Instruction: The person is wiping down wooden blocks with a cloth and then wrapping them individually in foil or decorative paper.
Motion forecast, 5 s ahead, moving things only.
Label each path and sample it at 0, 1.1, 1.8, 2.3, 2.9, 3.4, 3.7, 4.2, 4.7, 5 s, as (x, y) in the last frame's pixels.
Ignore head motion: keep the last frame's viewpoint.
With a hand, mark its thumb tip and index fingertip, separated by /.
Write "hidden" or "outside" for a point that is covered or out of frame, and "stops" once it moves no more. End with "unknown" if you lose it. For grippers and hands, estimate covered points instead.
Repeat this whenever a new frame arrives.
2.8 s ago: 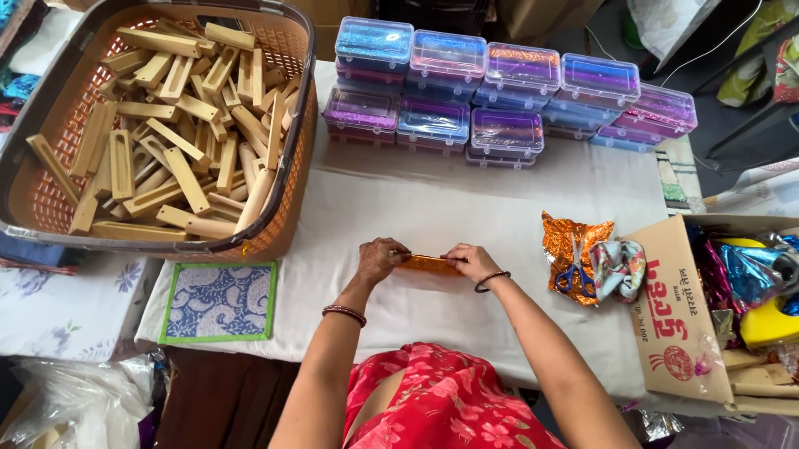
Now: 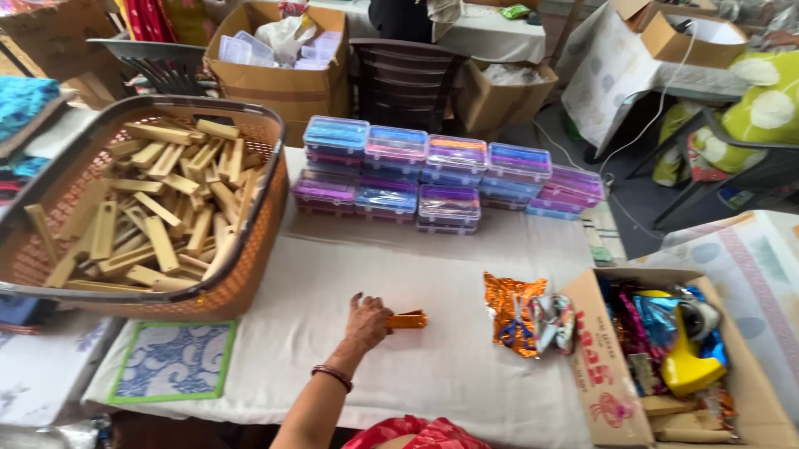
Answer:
orange foil-wrapped block: (403, 321) (413, 315) (412, 287) (398, 307) (397, 306) (407, 306) (403, 307) (438, 272) (480, 258) (480, 258)
clear plastic hinged box: hidden (388, 282) (401, 289) (397, 296) (397, 296) (397, 296) (398, 312) (437, 284) (480, 261) (480, 261)
left hand: (391, 330)/(392, 314) (401, 320)/(403, 302) (379, 324)/(383, 323) (369, 328)/(367, 323) (368, 330)/(381, 303) (369, 332)/(381, 303) (368, 334)/(377, 318) (354, 340)/(356, 324) (273, 275)/(266, 274) (204, 221)/(197, 211)

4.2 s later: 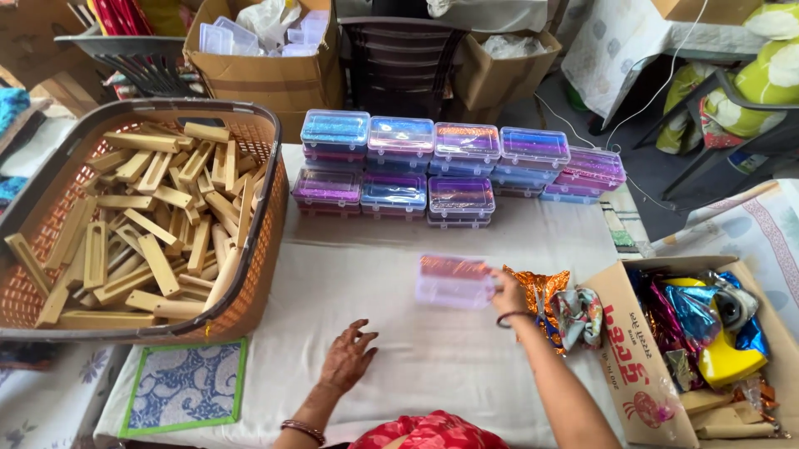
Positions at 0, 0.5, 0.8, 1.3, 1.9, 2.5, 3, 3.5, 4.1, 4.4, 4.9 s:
orange foil-wrapped block: (454, 268) (498, 249) stops
clear plastic hinged box: (454, 282) (498, 254) stops
floral wiping cloth: (578, 317) (578, 317) (578, 317) (578, 317) (578, 317) (578, 317) (575, 311) (586, 286) (413, 298) (396, 299) (402, 291)
slotted wooden block: hidden hidden hidden hidden hidden (315, 188) (418, 276) (402, 297) (385, 302) (415, 291) (418, 283)
slotted wooden block: hidden hidden hidden hidden hidden (316, 206) (418, 305) (408, 310) (393, 321) (428, 302) (427, 297)
left hand: (375, 349)/(374, 333) (284, 295)/(277, 294) (203, 241)/(193, 230) (165, 240)/(149, 235) (218, 252)/(217, 221) (310, 223)/(304, 183) (404, 316)/(406, 286) (387, 315)/(389, 296) (392, 328)/(385, 297) (395, 327)/(382, 286) (389, 321)/(377, 281)
right hand: (489, 291)/(488, 270) (551, 275)/(551, 260) (469, 315)/(463, 304) (454, 329)/(449, 316) (448, 332)/(444, 317) (441, 329)/(438, 315) (543, 316)/(556, 301) (592, 290)/(599, 292) (420, 310)/(415, 291) (406, 312)/(399, 301) (397, 316)/(398, 294)

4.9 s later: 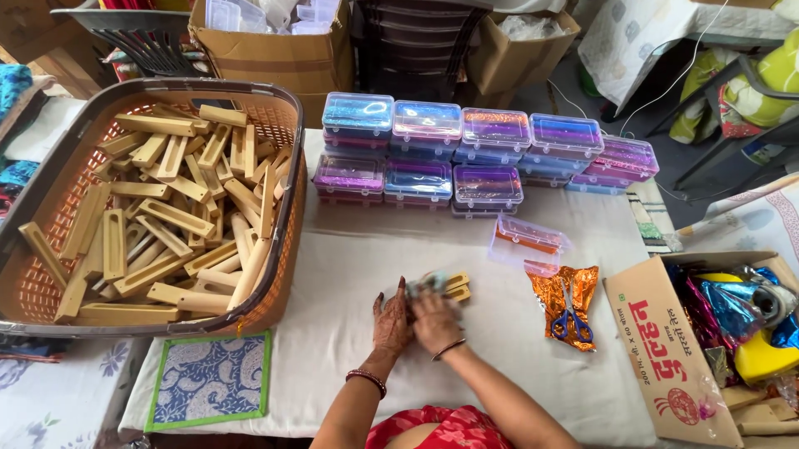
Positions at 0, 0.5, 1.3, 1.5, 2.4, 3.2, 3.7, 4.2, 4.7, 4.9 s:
floral wiping cloth: (431, 289) (434, 288) (463, 282) (453, 290) (471, 300) (466, 295) (456, 291) (452, 306) (455, 306) (455, 292)
slotted wooden block: (448, 282) (450, 281) (430, 292) (427, 297) (436, 297) (429, 296) (429, 296) (429, 296) (443, 295) (431, 290)
slotted wooden block: (454, 294) (456, 294) (429, 307) (425, 311) (435, 312) (440, 331) hidden hidden hidden (438, 327)
left hand: (415, 320)/(402, 280) (416, 319)/(405, 282) (420, 317)/(407, 280) (421, 317)/(405, 279) (420, 321)/(414, 292) (430, 309)/(444, 312) (425, 291)/(439, 294) (439, 307)/(441, 307) (425, 310)/(428, 290) (421, 296)/(426, 294)
right hand: (424, 314)/(423, 292) (422, 317)/(426, 295) (438, 304)/(442, 289) (438, 307)/(439, 295) (460, 314)/(451, 300) (449, 296)/(456, 280) (440, 292)/(445, 273) (443, 313)/(444, 294) (450, 324)/(448, 308) (453, 306)/(447, 291)

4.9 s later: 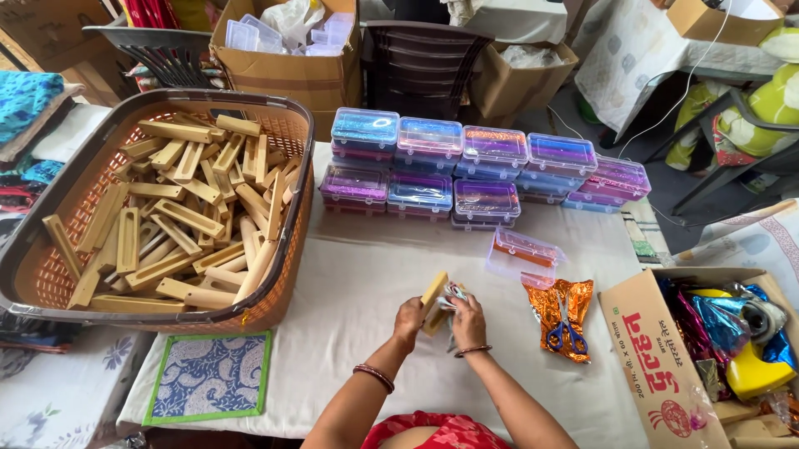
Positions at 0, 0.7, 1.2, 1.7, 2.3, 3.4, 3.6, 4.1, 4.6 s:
floral wiping cloth: (456, 301) (447, 292) (455, 287) (445, 291) (465, 278) (452, 284) (453, 285) (448, 290) (456, 285)
slotted wooden block: (431, 296) hidden hidden hidden (428, 308) (429, 292) (428, 316) stops
left hand: (422, 304)/(427, 302) (425, 288)/(439, 298) (429, 296)/(437, 304) stops
right hand: (453, 314)/(447, 299) (431, 302)/(431, 279) (436, 299)/(440, 279) (432, 310)/(431, 288) (450, 300)/(448, 291) (451, 297)/(446, 278) (436, 303)/(437, 280) (432, 305)/(433, 283) (434, 298)/(437, 277)

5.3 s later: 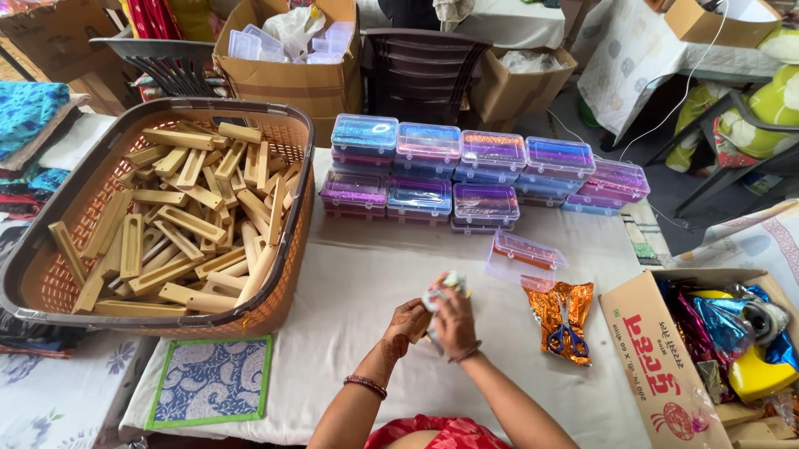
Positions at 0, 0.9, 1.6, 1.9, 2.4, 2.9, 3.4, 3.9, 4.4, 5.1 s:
floral wiping cloth: (444, 297) (456, 301) (437, 296) (459, 292) (448, 284) (480, 292) (466, 296) (456, 310) (441, 300) (465, 275)
slotted wooden block: hidden (433, 291) (433, 291) (433, 291) (433, 291) (433, 291) (431, 294) (429, 296) (459, 286) (440, 311)
slotted wooden block: hidden hidden hidden (446, 304) (427, 310) (444, 313) (436, 312) (457, 355) stops
left hand: (427, 303)/(434, 304) (446, 319)/(439, 301) (424, 291)/(435, 291) (434, 298)/(442, 303) (423, 291)/(429, 289) (442, 309)/(439, 300) (429, 299)/(438, 300) (421, 310)/(420, 291) (426, 292)/(440, 293) (437, 294)/(445, 298)
right hand: (442, 309)/(436, 293) (446, 308)/(466, 290) (433, 317)/(436, 288) (453, 298)/(463, 277) (447, 303)/(443, 289) (476, 294)/(478, 273) (462, 297)/(464, 278) (443, 321)/(440, 307) (431, 323)/(431, 296) (456, 282)/(457, 260)

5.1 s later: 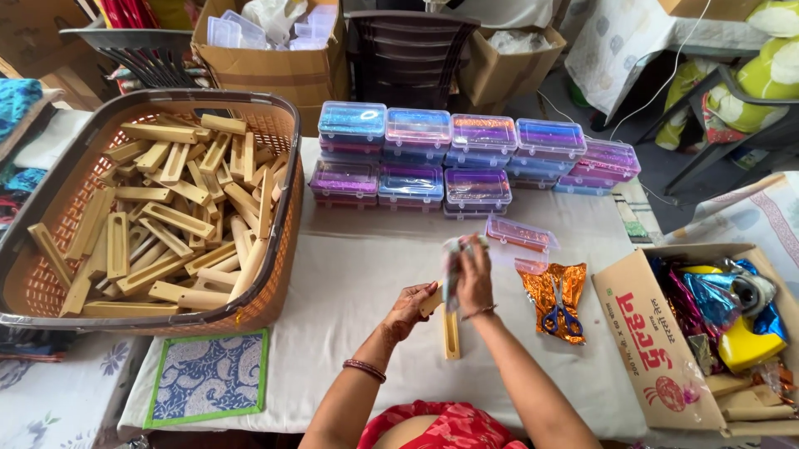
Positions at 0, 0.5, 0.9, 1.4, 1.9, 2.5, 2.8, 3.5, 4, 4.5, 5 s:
floral wiping cloth: (458, 264) (456, 269) (442, 286) (421, 314) (440, 307) (443, 306) (443, 306) (437, 294) (468, 312) (474, 314) (472, 304)
slotted wooden block: (433, 301) (430, 301) (428, 304) (408, 275) (418, 297) (431, 289) (414, 278) (428, 286) (437, 291) (434, 290) (438, 297)
slotted wooden block: (451, 333) (451, 333) (451, 333) (451, 333) (435, 290) (426, 270) (426, 289) (416, 312) (427, 308) (430, 305) (437, 312)
left hand: (430, 285)/(438, 289) (428, 284)/(440, 285) (430, 288)/(438, 297) (403, 279)/(411, 277) (407, 287)/(420, 293) (422, 285)/(430, 286) (413, 274)/(402, 265) (418, 319)/(409, 292) (413, 313)/(412, 291) (410, 291)/(409, 291) (422, 317)/(419, 304)
right hand: (449, 272)/(450, 250) (452, 268)/(450, 250) (439, 274)/(444, 256) (429, 309)/(427, 293) (435, 324)/(450, 305) (433, 299)/(444, 290) (440, 286)/(444, 283) (430, 306)/(424, 285) (462, 319)/(460, 299) (470, 328)/(458, 308) (465, 313)/(453, 303)

